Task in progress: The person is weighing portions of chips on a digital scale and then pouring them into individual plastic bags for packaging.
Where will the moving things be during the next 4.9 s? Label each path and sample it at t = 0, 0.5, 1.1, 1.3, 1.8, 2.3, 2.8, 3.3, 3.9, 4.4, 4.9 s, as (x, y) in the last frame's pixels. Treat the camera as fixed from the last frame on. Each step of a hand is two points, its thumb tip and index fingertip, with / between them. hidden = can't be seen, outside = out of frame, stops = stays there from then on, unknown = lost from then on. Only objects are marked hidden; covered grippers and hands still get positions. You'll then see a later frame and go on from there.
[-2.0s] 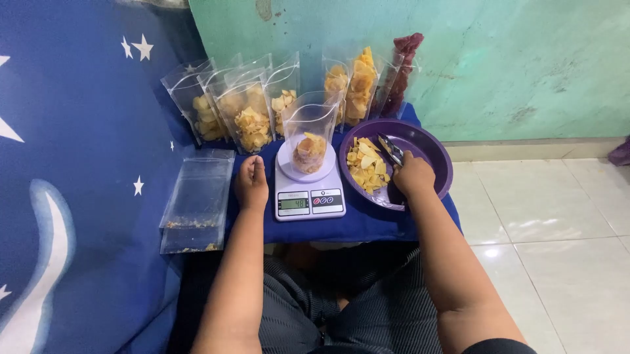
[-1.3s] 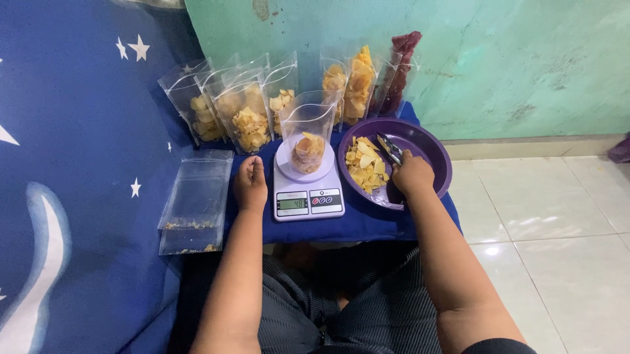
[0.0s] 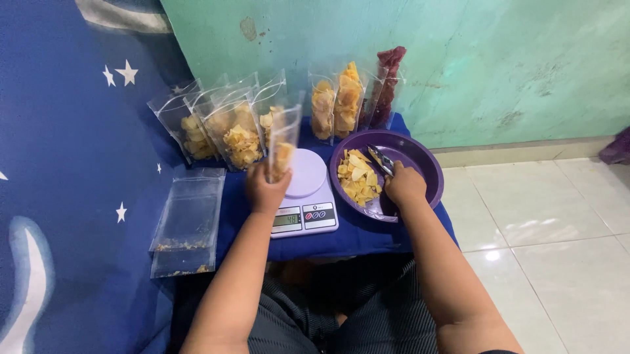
clear zip pouch of chips: (282, 148) (287, 179) (286, 178) (286, 179) stops
metal tongs: (383, 162) (382, 164) (379, 170) (363, 179) (335, 185) (339, 175) (331, 183) (342, 178) (322, 186) (349, 180) (328, 187)
left hand: (289, 172)/(272, 165) (263, 193)/(261, 165) (255, 195)/(261, 166) (255, 195)/(260, 165) (256, 195)/(264, 167) stops
right hand: (387, 177)/(397, 167) (386, 179)/(396, 168) (387, 177)/(386, 159) (377, 188)/(372, 172) (349, 192)/(339, 176) (353, 182)/(351, 172) (345, 189)/(338, 177) (359, 183)/(355, 172) (337, 191)/(333, 180) (364, 186)/(362, 175) (344, 193)/(339, 181)

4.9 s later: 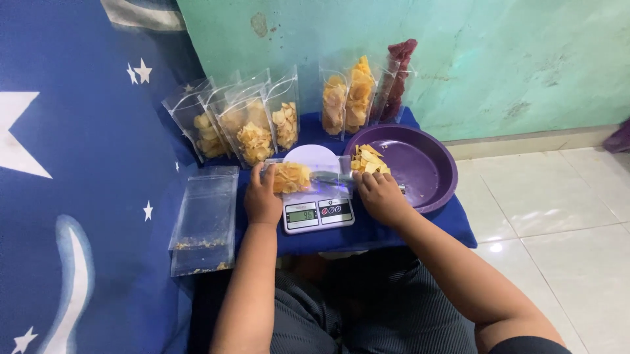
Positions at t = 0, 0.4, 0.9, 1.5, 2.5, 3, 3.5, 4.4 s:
clear zip pouch of chips: (300, 177) (300, 176) (299, 173) (299, 173) (297, 175) (297, 174) (296, 175) (293, 161)
metal tongs: (345, 180) (351, 176) (393, 169) (395, 170) (341, 178) (368, 171) (383, 173) (409, 159)
right hand: (361, 185)/(355, 173) (368, 181)/(366, 172) (412, 175)/(408, 165) (416, 178)/(411, 163) (357, 182)/(353, 171) (384, 174)/(381, 166) (400, 177)/(396, 168) (423, 170)/(428, 166)

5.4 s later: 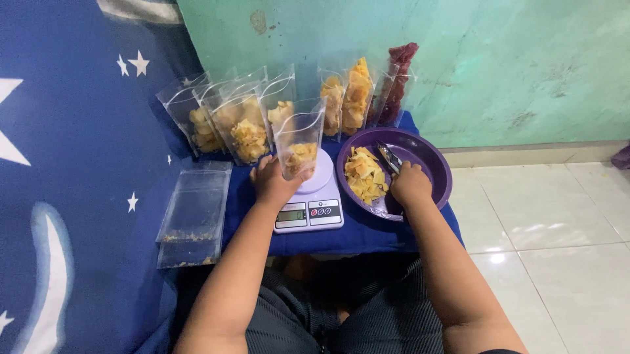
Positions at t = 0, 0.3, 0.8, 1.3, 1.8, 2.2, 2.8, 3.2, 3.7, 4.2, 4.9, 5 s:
clear zip pouch of chips: (299, 145) (300, 146) (300, 146) (300, 146) (300, 146) (300, 146) (300, 146) (300, 146) (300, 146) (299, 146) (299, 98) (305, 101)
left hand: (311, 173)/(290, 155) (247, 168)/(247, 167) (250, 170)/(254, 177) (251, 172)/(255, 177) (254, 174)/(257, 179) (267, 181)/(264, 181) (269, 184)/(265, 182) (269, 184)/(265, 182) (267, 182)/(264, 182) (292, 161)/(273, 146) (290, 114)/(287, 109) (294, 116)/(292, 115)

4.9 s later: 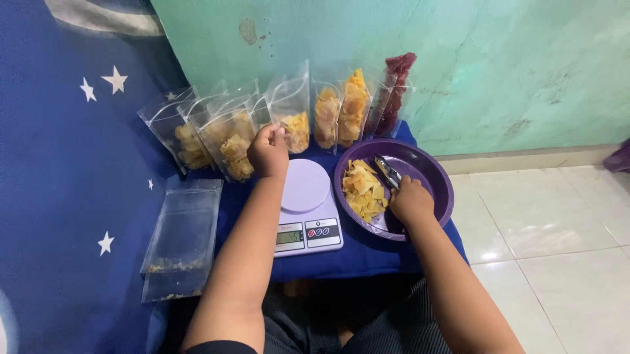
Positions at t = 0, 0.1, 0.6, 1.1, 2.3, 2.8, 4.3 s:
clear zip pouch of chips: (327, 116) (327, 116) (327, 116) (325, 109) (309, 133) (293, 153) (289, 160)
left hand: (282, 131)/(279, 126) (287, 133)/(285, 132) (295, 136)/(286, 147) (345, 136)/(332, 146) (305, 151)/(296, 167) (289, 180)/(273, 180) (304, 198)/(277, 167)

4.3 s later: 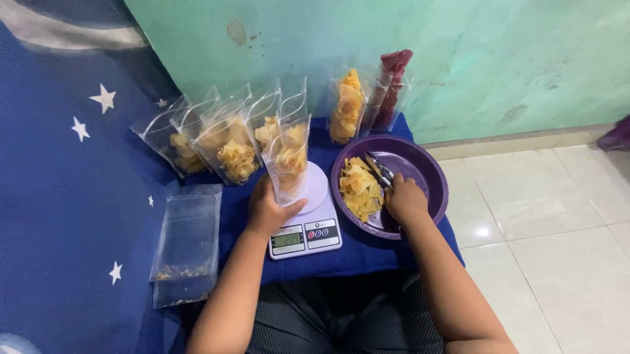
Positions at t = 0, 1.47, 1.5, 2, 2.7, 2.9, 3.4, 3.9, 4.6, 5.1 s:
clear zip pouch of chips: (289, 161) (275, 191) stops
metal tongs: (381, 171) (331, 186) (331, 186) (330, 190) (380, 172) (391, 172) (359, 181) (339, 190) (343, 183) (336, 188)
left hand: (307, 202)/(279, 173) (262, 194)/(258, 180) stops
right hand: (386, 190)/(398, 181) (350, 187)/(340, 179) (349, 187)/(339, 179) (354, 190)/(343, 185) (404, 171)/(394, 166) (412, 172)/(402, 166) (382, 181)/(372, 174) (359, 187)/(348, 182) (368, 181)/(356, 176) (360, 182)/(349, 179)

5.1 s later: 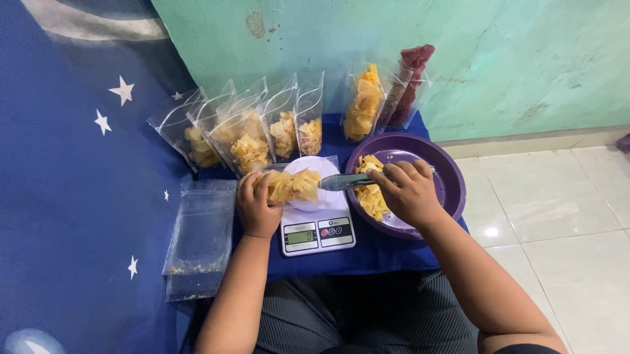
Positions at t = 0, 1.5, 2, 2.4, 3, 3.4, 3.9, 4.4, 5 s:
metal tongs: (356, 181) (364, 176) (360, 179) (385, 171) (400, 169) (361, 186) (354, 187) (404, 164) (375, 179)
right hand: (381, 176)/(370, 172) (387, 175)/(373, 170) (380, 175)/(370, 171) (408, 169)/(399, 165) (425, 174)/(415, 163) (383, 181)/(374, 176) (374, 181)/(366, 179) (428, 165)/(418, 159) (396, 179)/(392, 171)

